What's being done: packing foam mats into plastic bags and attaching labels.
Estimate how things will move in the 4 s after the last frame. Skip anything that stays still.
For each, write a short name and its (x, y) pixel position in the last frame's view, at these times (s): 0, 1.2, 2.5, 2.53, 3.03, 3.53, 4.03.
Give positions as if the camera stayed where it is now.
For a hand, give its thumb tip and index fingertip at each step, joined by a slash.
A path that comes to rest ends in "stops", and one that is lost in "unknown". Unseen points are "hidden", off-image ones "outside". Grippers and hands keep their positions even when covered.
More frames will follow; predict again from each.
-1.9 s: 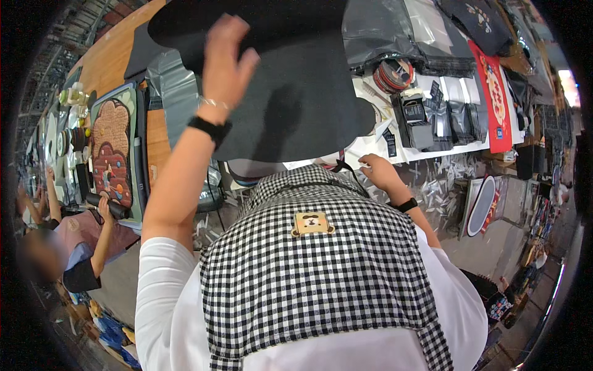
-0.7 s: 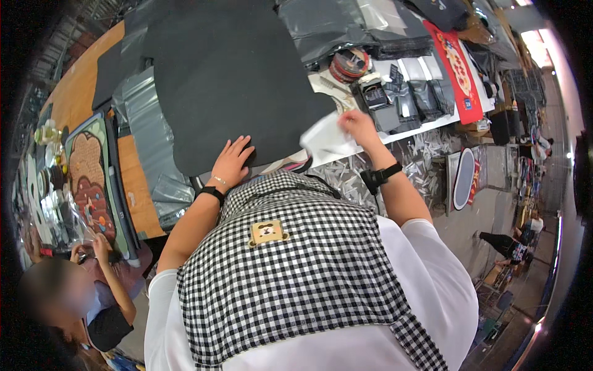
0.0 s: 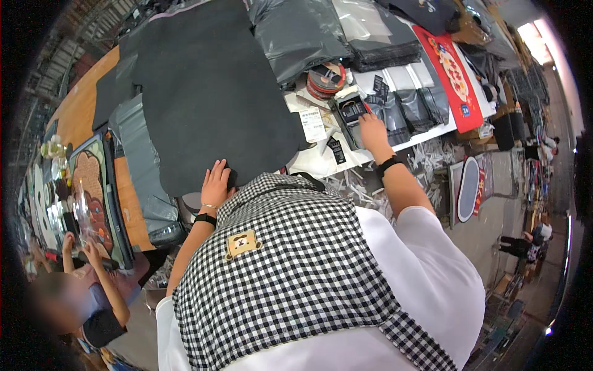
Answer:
grey foam mat with black backing: (215, 97) (204, 108) (205, 109) (205, 108) (204, 100) (200, 98) (192, 81)
left hand: (231, 188)/(229, 170) (218, 160)/(219, 153) (231, 165)/(231, 160) (232, 166)/(231, 160) (225, 157)/(224, 149) (218, 148)/(218, 140) (210, 115)/(205, 94)
right hand: (363, 123)/(362, 122) (262, 145)/(249, 136) (259, 149)/(258, 147) (259, 149)/(258, 146) (258, 144)/(253, 135) (245, 147)/(243, 141) (229, 128)/(222, 104)

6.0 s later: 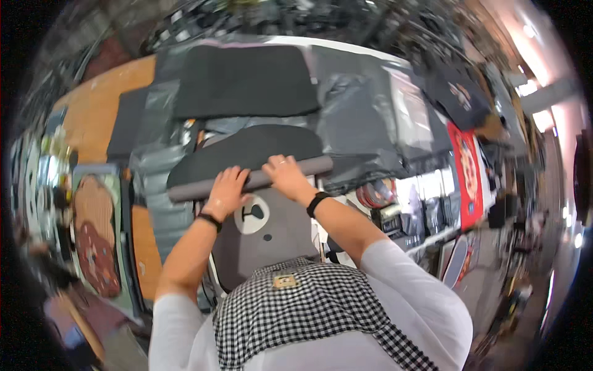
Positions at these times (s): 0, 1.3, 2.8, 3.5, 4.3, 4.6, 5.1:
grey foam mat with black backing: (250, 162) (272, 224) (266, 223) (257, 232) stops
clear plastic bag: (410, 111) (394, 119) (401, 85) (262, 181) (238, 179) (233, 179) (248, 163)
left hand: (246, 191)/(245, 173) (239, 231)/(226, 231) (252, 227)/(246, 218) (224, 219)/(212, 202) (192, 223)/(181, 205) (191, 224)/(172, 209) (198, 218)/(185, 199)
right hand: (271, 185)/(266, 171) (420, 141)/(421, 145) (421, 56)/(414, 49) (264, 213)/(259, 203) (266, 162)/(260, 157) (294, 169)/(292, 167) (322, 185)/(320, 180)

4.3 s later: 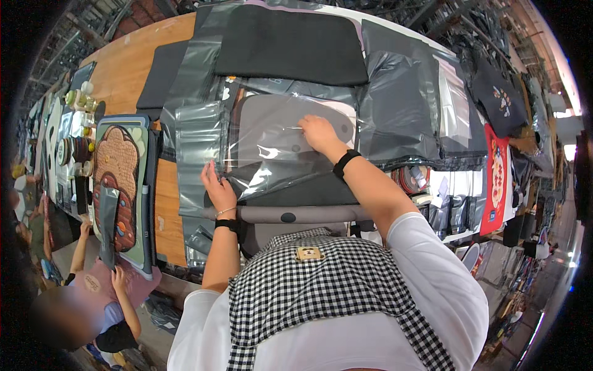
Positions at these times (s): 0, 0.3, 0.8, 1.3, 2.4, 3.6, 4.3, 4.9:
grey foam mat with black backing: (289, 199) (289, 199) (289, 199) (289, 199) (287, 163) (296, 168) (291, 131) (309, 160)
clear plastic bag: (276, 141) (274, 139) (290, 125) (294, 141) (291, 120) (293, 143) (291, 132) (312, 155)
left hand: (220, 179)/(212, 160) (219, 181)/(201, 162) (227, 175)/(216, 154) (229, 181)/(225, 161) (263, 147)/(257, 128) (286, 176)/(282, 153) (288, 121)/(279, 116) (197, 244)/(192, 232)
right hand: (308, 129)/(302, 123) (341, 138)/(340, 135) (360, 162)/(360, 157) (368, 178)/(364, 166) (310, 175)/(307, 148) (310, 174)/(313, 141) (313, 140)/(307, 113) (348, 204)/(357, 188)

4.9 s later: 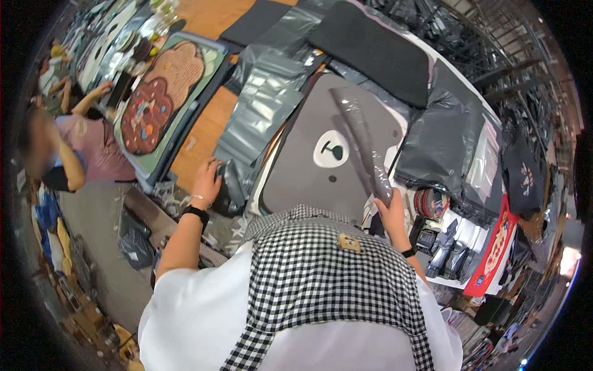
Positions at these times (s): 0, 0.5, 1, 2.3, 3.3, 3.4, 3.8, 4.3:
grey foam mat with black backing: (363, 144) (343, 170) (343, 158) (358, 169) (348, 216) (350, 231) (313, 212) hidden
clear plastic bag: (363, 144) (343, 172) (342, 157) (358, 171) (348, 218) (350, 233) (313, 214) hidden
long grey mailer bag: hidden hidden (261, 53) (308, 85) (320, 106) (344, 129) (340, 131) (326, 160)
left hand: (219, 175)/(221, 161) (226, 173)/(229, 160) (231, 95)/(237, 88) (312, 149)/(316, 143) (328, 212)/(327, 210) (334, 221)/(331, 218) (308, 196)/(301, 194) (288, 231)/(290, 228)
right hand: (376, 200)/(388, 189) (359, 222)/(373, 212) (345, 205)/(362, 200) (354, 229)/(370, 224) (349, 234)/(347, 227) (349, 211)/(348, 207) (335, 191)/(337, 184) (320, 232)/(322, 230)

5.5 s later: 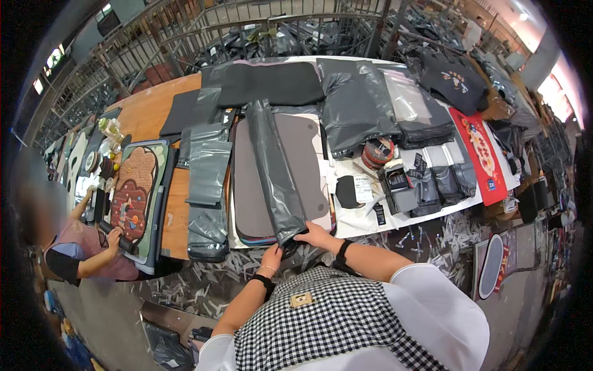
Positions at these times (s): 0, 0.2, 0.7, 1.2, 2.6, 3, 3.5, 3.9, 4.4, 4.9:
white shipping label: (363, 188) (363, 188) (363, 188) (363, 188) (362, 188) (363, 185) (285, 152) (254, 151) (238, 153) (252, 152)
long grey mailer bag: (275, 172) (275, 181) (267, 186) (271, 188) (272, 147) (251, 124) stops
left hand: (281, 247)/(279, 246) (281, 247)/(279, 250) (284, 252)/(283, 256) (285, 260)/(282, 258) (280, 202)/(264, 183) (279, 200)/(262, 179) (292, 168)/(294, 163) (273, 171)/(261, 149) (259, 174)/(247, 152) (269, 184)/(267, 177)
right hand: (297, 236)/(304, 227) (306, 240)/(311, 241) (289, 251)/(288, 246) (367, 276)/(362, 273) (367, 204)/(365, 196) (368, 199)/(365, 196) (311, 177)/(304, 168) (290, 170)/(290, 171) (276, 173)/(276, 172) (275, 175)/(276, 175)

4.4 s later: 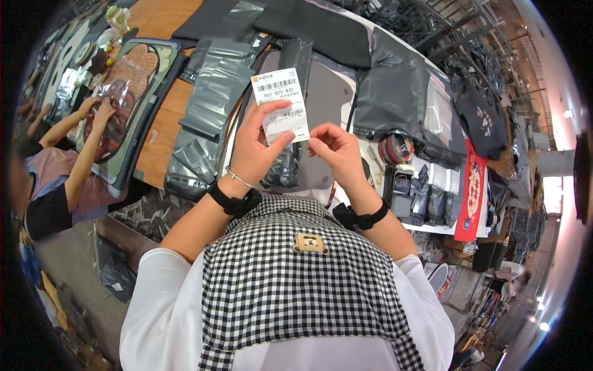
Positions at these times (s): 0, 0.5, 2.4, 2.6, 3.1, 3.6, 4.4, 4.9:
white shipping label: (281, 105) (294, 108) (276, 153) (256, 190) hidden hidden hidden hidden
long grey mailer bag: (294, 63) (294, 63) (292, 126) (282, 152) (443, 26) hidden hidden hidden
left hand: (293, 136)/(289, 106) (299, 152)/(298, 141) (255, 181)/(269, 152) (236, 211)/(232, 186) (211, 147)/(208, 128) (262, 188)/(286, 176) (256, 191)/(274, 167) (253, 188)/(273, 165)
right hand: (310, 141)/(309, 139) (307, 143)/(308, 143) (310, 134)/(296, 117) (282, 157)/(275, 153) (443, 36)/(449, 31) (341, 136)/(342, 131) (401, 199)/(401, 196) (405, 197)/(403, 195)

